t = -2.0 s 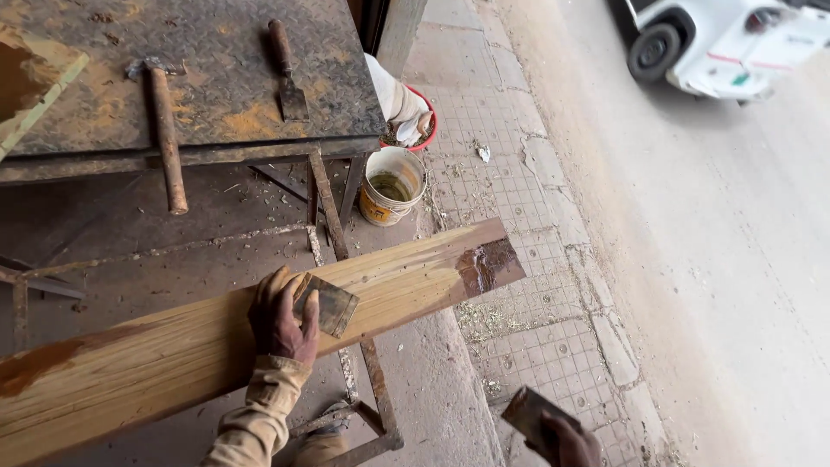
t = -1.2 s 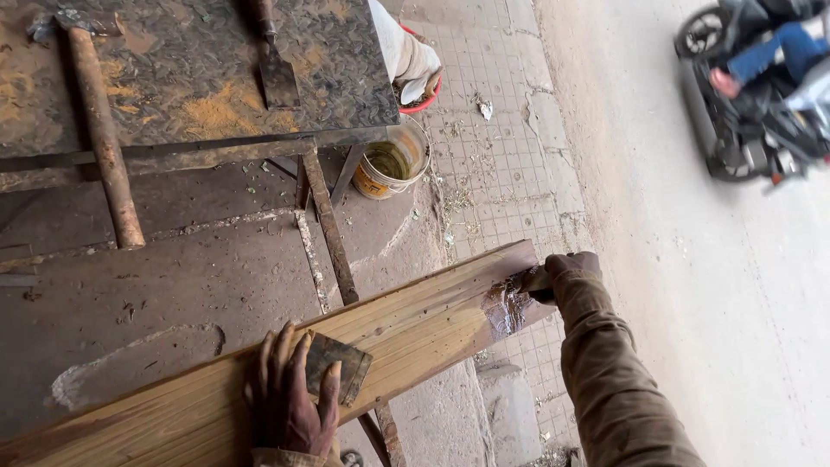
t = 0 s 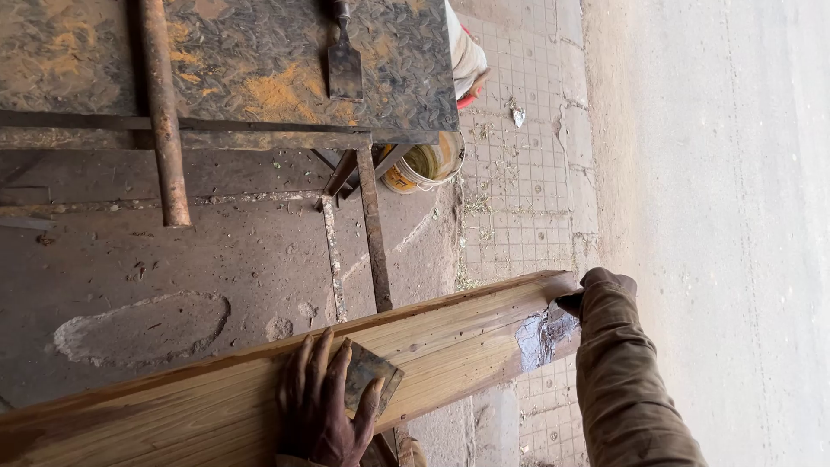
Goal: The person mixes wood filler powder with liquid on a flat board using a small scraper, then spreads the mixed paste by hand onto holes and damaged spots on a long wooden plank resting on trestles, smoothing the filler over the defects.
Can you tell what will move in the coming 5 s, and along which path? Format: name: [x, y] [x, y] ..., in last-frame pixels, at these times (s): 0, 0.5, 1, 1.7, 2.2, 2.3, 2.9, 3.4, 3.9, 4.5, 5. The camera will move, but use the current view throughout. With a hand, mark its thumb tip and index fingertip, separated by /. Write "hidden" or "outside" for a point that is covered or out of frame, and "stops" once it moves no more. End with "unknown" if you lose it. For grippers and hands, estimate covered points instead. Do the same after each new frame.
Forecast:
flat rectangular metal scraper: [571, 302] [580, 323] [573, 330] [574, 312] [573, 315] [573, 315] [573, 312] [573, 313] [656, 292] [544, 432] [502, 390]
left hand: [379, 384]/[346, 345] [382, 384]/[349, 344] [385, 384]/[343, 342] [383, 386]/[346, 341] [387, 380]/[348, 338] [390, 380]/[350, 337] [395, 377]/[353, 334] [397, 376]/[354, 334] [400, 375]/[358, 332] [416, 378]/[380, 338] [420, 377]/[384, 338]
right hand: [572, 276]/[574, 282] [600, 318]/[597, 319] [591, 316]/[587, 320] [590, 298]/[591, 303] [594, 311]/[590, 307] [594, 312]/[588, 306] [595, 311]/[597, 317] [597, 311]/[591, 308] [674, 305]/[661, 296] [542, 413]/[551, 384] [494, 429]/[506, 390]

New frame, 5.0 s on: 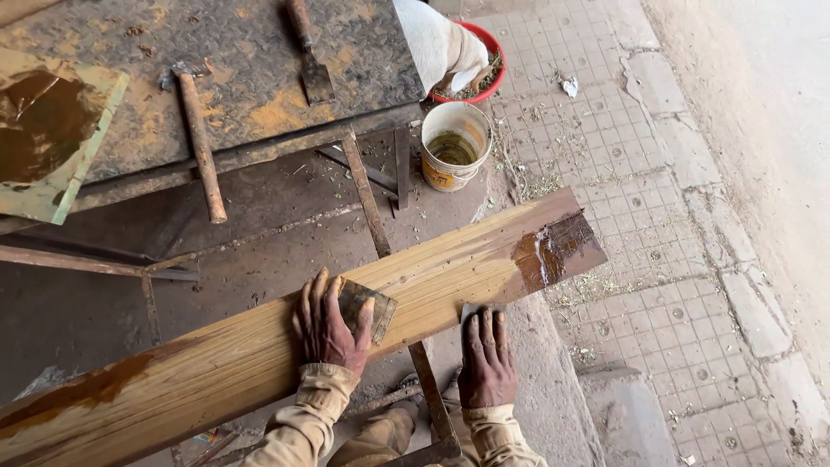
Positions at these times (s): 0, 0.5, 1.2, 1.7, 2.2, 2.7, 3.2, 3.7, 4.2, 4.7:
flat rectangular metal scraper: [477, 319] [477, 385] [490, 316] [521, 343] [590, 239] [581, 234] [581, 228] [582, 224] [584, 228] [597, 240]
right hand: [480, 358]/[476, 316] [491, 390]/[476, 349] [502, 318]/[469, 317] [529, 344]/[513, 331] [612, 218]/[614, 229] [589, 212]/[597, 220] [586, 204]/[592, 212] [575, 202]/[592, 211] [599, 206]/[607, 214] [614, 227]/[624, 236]

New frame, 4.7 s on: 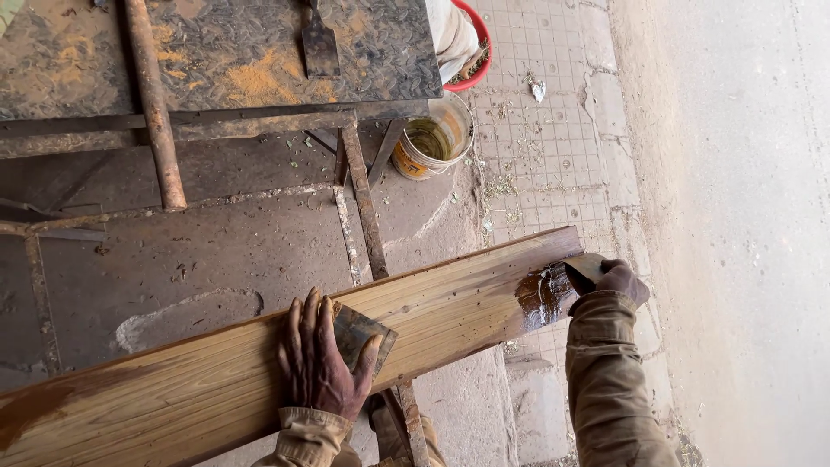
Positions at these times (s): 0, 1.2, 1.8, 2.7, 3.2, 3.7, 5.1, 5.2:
flat rectangular metal scraper: [584, 270] [584, 258] [578, 272] [571, 265] [767, 169] [596, 256] [569, 249] [574, 243]
left hand: [377, 339]/[324, 295] [382, 339]/[325, 297] [381, 335]/[327, 295] [379, 335]/[325, 293] [381, 333]/[331, 297] [353, 304]/[296, 290] [292, 348]/[245, 368] [294, 348]/[247, 368]
right hand: [603, 262]/[609, 270] [615, 261]/[608, 261] [605, 269]/[601, 269] [592, 256]/[594, 261] [820, 183]/[801, 161] [609, 251]/[599, 245] [577, 232]/[565, 236] [587, 229]/[574, 232]

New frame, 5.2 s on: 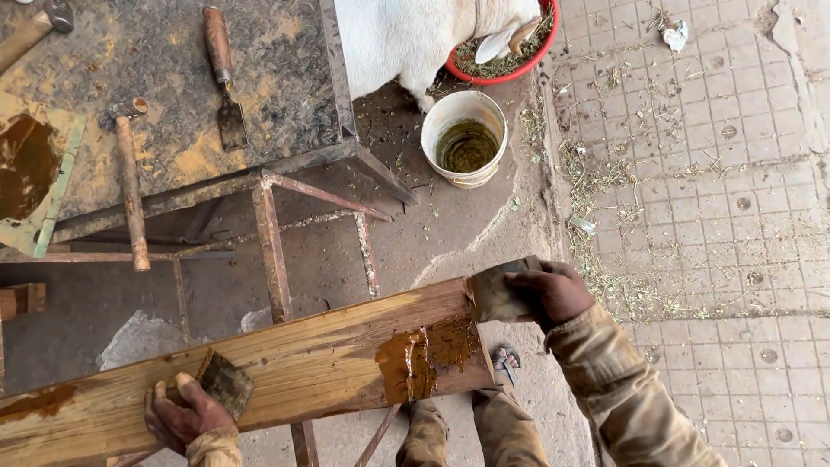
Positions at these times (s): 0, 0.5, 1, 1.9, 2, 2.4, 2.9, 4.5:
flat rectangular metal scraper: [502, 292] [496, 346] [422, 384] [415, 367] [408, 372] [434, 380] [507, 390] [575, 389]
left hand: [184, 377]/[160, 385] [171, 393]/[146, 400] [169, 396]/[150, 397] [172, 397]/[144, 396] [173, 396]/[145, 395] [168, 395]/[139, 395] [281, 401]/[280, 405] [411, 394]/[409, 405]
right hand: [518, 275]/[510, 276] [506, 358]/[491, 333] [446, 411]/[423, 381] [432, 386]/[423, 363] [424, 393]/[413, 372] [444, 398]/[439, 376] [509, 394]/[508, 376] [576, 399]/[577, 383]

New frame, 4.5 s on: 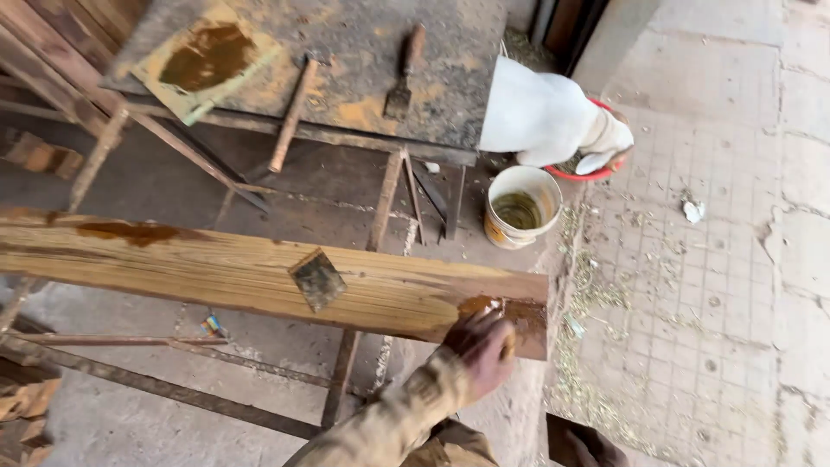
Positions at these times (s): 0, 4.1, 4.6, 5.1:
flat rectangular metal scraper: [568, 440] outside [70, 101] [91, 70]
right hand: [569, 448]/[570, 436] outside [68, 96]/[83, 100] [88, 64]/[104, 72]

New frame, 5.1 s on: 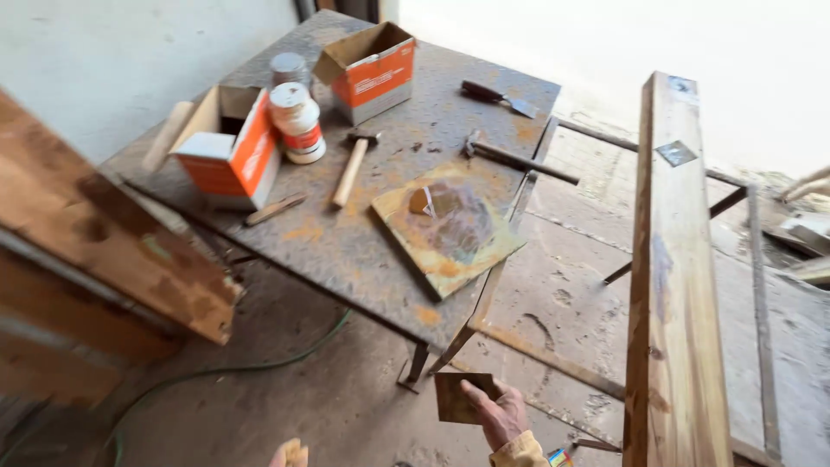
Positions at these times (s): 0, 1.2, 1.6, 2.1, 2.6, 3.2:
flat rectangular metal scraper: [463, 397] [412, 188] [411, 196] [412, 199] [406, 207] [424, 200]
left hand: [309, 423]/[301, 412] [398, 240]/[372, 221] [398, 238]/[373, 219] [400, 237]/[373, 217] [396, 238]/[372, 219] [394, 241]/[369, 221]
right hand: [465, 388]/[461, 383] [415, 184]/[411, 188] [415, 189]/[409, 194] [416, 194]/[410, 202] [418, 205]/[400, 218] [421, 199]/[423, 204]

